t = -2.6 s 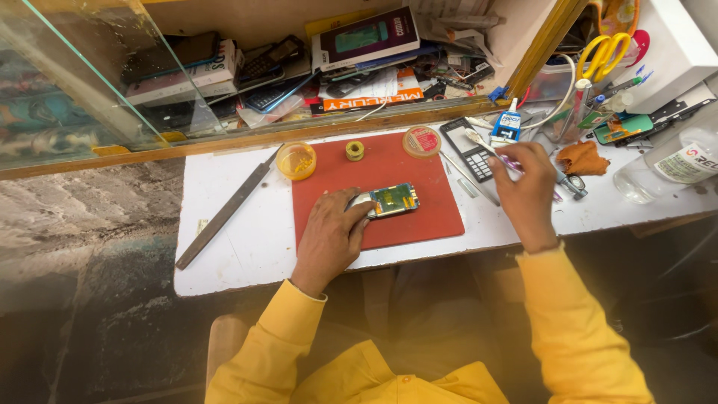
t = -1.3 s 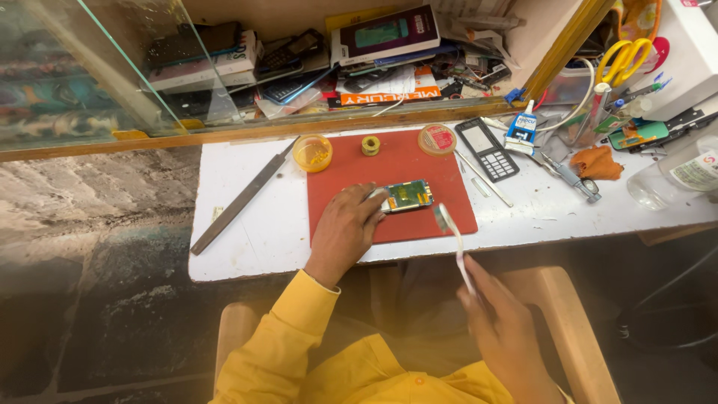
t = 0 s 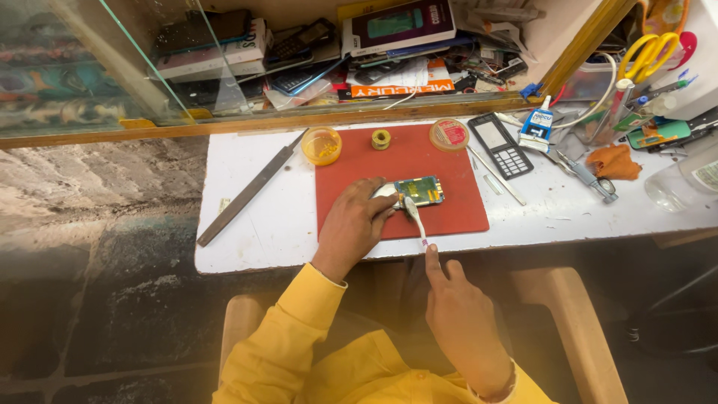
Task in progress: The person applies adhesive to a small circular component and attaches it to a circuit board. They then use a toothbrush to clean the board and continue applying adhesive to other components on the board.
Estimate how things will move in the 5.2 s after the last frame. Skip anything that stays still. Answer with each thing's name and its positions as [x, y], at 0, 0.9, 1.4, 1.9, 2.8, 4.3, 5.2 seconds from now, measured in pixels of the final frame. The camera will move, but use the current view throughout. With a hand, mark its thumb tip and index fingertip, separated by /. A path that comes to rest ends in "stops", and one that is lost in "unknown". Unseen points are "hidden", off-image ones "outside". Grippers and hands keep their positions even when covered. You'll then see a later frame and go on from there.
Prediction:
purple and white toothbrush: [424, 239] [417, 216] [414, 214] [448, 211] [415, 216] [428, 228] [405, 223]
left hand: [389, 211]/[393, 197] [389, 211]/[389, 188] [389, 211]/[389, 191] [391, 211]/[388, 192] [390, 211]/[380, 176] [389, 210]/[379, 178] [382, 215]/[374, 167]
right hand: [433, 287]/[429, 241] [428, 257]/[426, 220] [423, 250]/[420, 215] [451, 250]/[454, 213] [424, 258]/[422, 221] [435, 275]/[432, 234] [408, 269]/[408, 229]

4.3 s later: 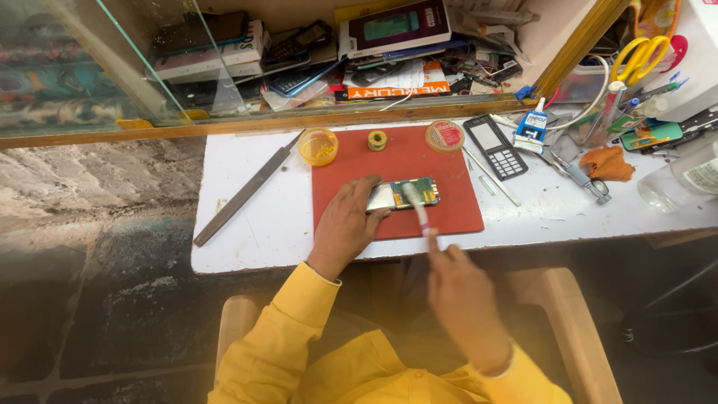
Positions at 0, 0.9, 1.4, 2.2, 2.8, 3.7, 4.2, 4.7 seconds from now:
purple and white toothbrush: [426, 229] [403, 223] [459, 207] [535, 172] stops
left hand: [387, 211]/[377, 179] [381, 216]/[372, 169] [379, 216]/[370, 165] [377, 215]/[365, 158] [378, 212]/[370, 160] [386, 222]/[380, 168] [381, 210]/[384, 190] [381, 198]/[379, 189]
right hand: [434, 275]/[430, 234] [407, 270]/[407, 230] [466, 233]/[467, 207] [536, 182]/[546, 170] [379, 214]/[369, 150] [426, 215]/[419, 173] [426, 210]/[419, 185] [425, 206]/[424, 189]

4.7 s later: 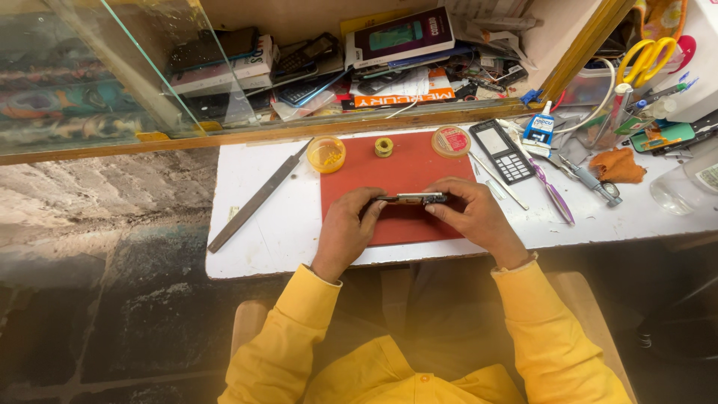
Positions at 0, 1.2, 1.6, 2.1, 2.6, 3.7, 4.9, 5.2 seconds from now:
phone circuit board: [411, 199] [411, 210] [426, 210] [418, 213] stops
left hand: [384, 202]/[383, 193] [397, 212]/[393, 197] [395, 226]/[380, 170] [399, 232]/[394, 192] [389, 235]/[386, 196] [387, 235]/[388, 206] [389, 236]/[384, 217] [388, 236]/[384, 208]
right hand: [429, 209]/[427, 193] [426, 203]/[418, 191] [426, 197]/[413, 184] [416, 205]/[410, 197] [417, 228]/[409, 218] [418, 236]/[402, 224] [415, 235]/[399, 216] [414, 236]/[404, 220]

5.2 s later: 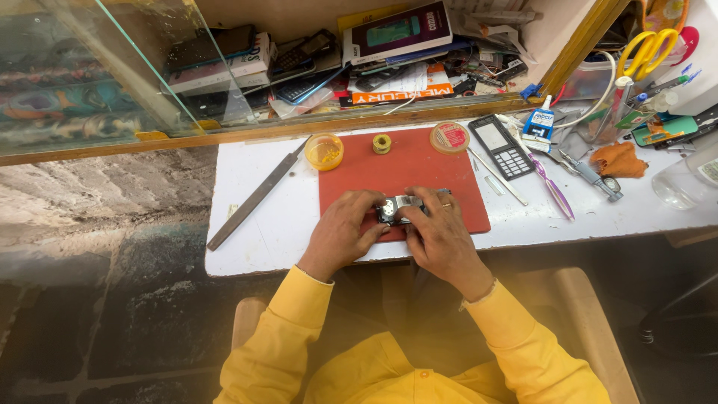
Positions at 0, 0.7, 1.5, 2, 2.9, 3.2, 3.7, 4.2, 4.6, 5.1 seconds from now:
phone circuit board: [413, 206] [402, 208] [416, 206] [416, 206] [414, 208] [403, 208] [396, 209] stops
small pointed metal blade: [495, 185] [495, 185] [495, 185] [471, 193] [430, 208] hidden hidden hidden hidden hidden
right hand: [411, 229]/[402, 213] [404, 227]/[395, 210] [506, 183]/[510, 175] [500, 206]/[485, 191] [438, 214]/[439, 206] [411, 206]/[405, 200] [403, 208]/[400, 205] stops

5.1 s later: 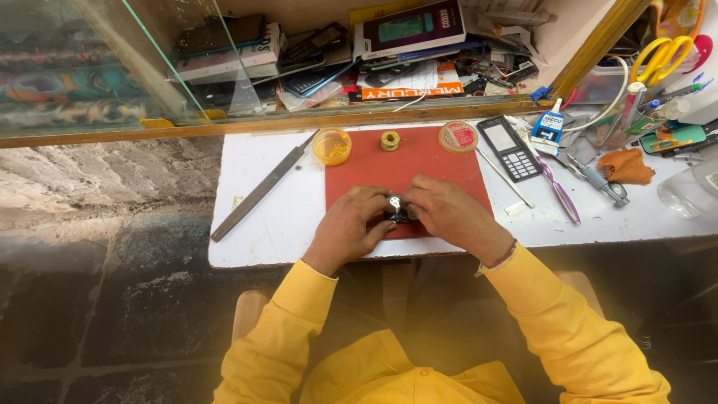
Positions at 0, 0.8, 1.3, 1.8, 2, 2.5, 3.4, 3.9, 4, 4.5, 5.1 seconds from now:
phone circuit board: [405, 206] [411, 205] [425, 204] stops
blue and white glue tube: [547, 129] [547, 129] [547, 129] [547, 129] [547, 129] [548, 120] [481, 253] [465, 251] [463, 251] [463, 250] [450, 230]
small white glue cap: [556, 105] [556, 105] [556, 105] [556, 105] [556, 105] [558, 99] hidden hidden hidden [431, 249] [350, 184]
left hand: [392, 226]/[388, 211] [392, 224]/[397, 211] [390, 239]/[410, 229] [384, 234]/[408, 224] [383, 213]/[399, 197] [373, 197]/[377, 174] [437, 265]/[448, 251] [435, 268]/[433, 252] [436, 264]/[428, 250] [435, 258]/[425, 249] [345, 177]/[349, 201]
right hand: [413, 209]/[406, 207] [422, 213]/[417, 211] [468, 192]/[468, 184] [474, 193]/[477, 185] [532, 161]/[538, 159] [539, 133]/[564, 135] [478, 258]/[475, 240] [473, 263]/[469, 232] [470, 262]/[465, 236] [469, 265]/[474, 242] [451, 238]/[453, 221]

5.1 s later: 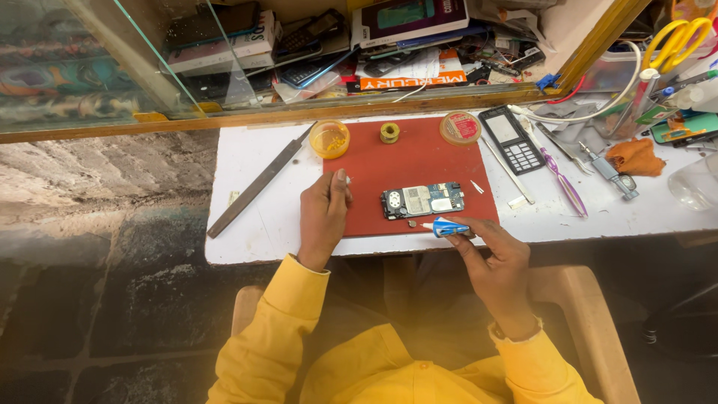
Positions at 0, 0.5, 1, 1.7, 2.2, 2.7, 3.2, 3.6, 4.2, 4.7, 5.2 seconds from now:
blue and white glue tube: [450, 228] [436, 225] [435, 226] [436, 226] [435, 226] [446, 220] [421, 209] [415, 209] [457, 202] [463, 205] [461, 206]
left hand: [342, 171]/[347, 196] [344, 170]/[349, 194] [345, 170]/[349, 194] [345, 170]/[348, 195] [345, 170]/[348, 195] [345, 171]/[347, 194] [343, 171]/[346, 195] [344, 171]/[345, 196] [349, 179]/[341, 194] [374, 208]/[376, 198] [397, 219]/[395, 215]
right hand: [452, 234]/[454, 217] [441, 231]/[442, 215] [441, 234]/[442, 215] [442, 232]/[442, 215] [442, 232]/[442, 215] [449, 226]/[452, 210] [428, 215]/[430, 201] [423, 215]/[425, 202] [460, 210]/[462, 195] [465, 215]/[470, 197] [464, 218]/[468, 198]

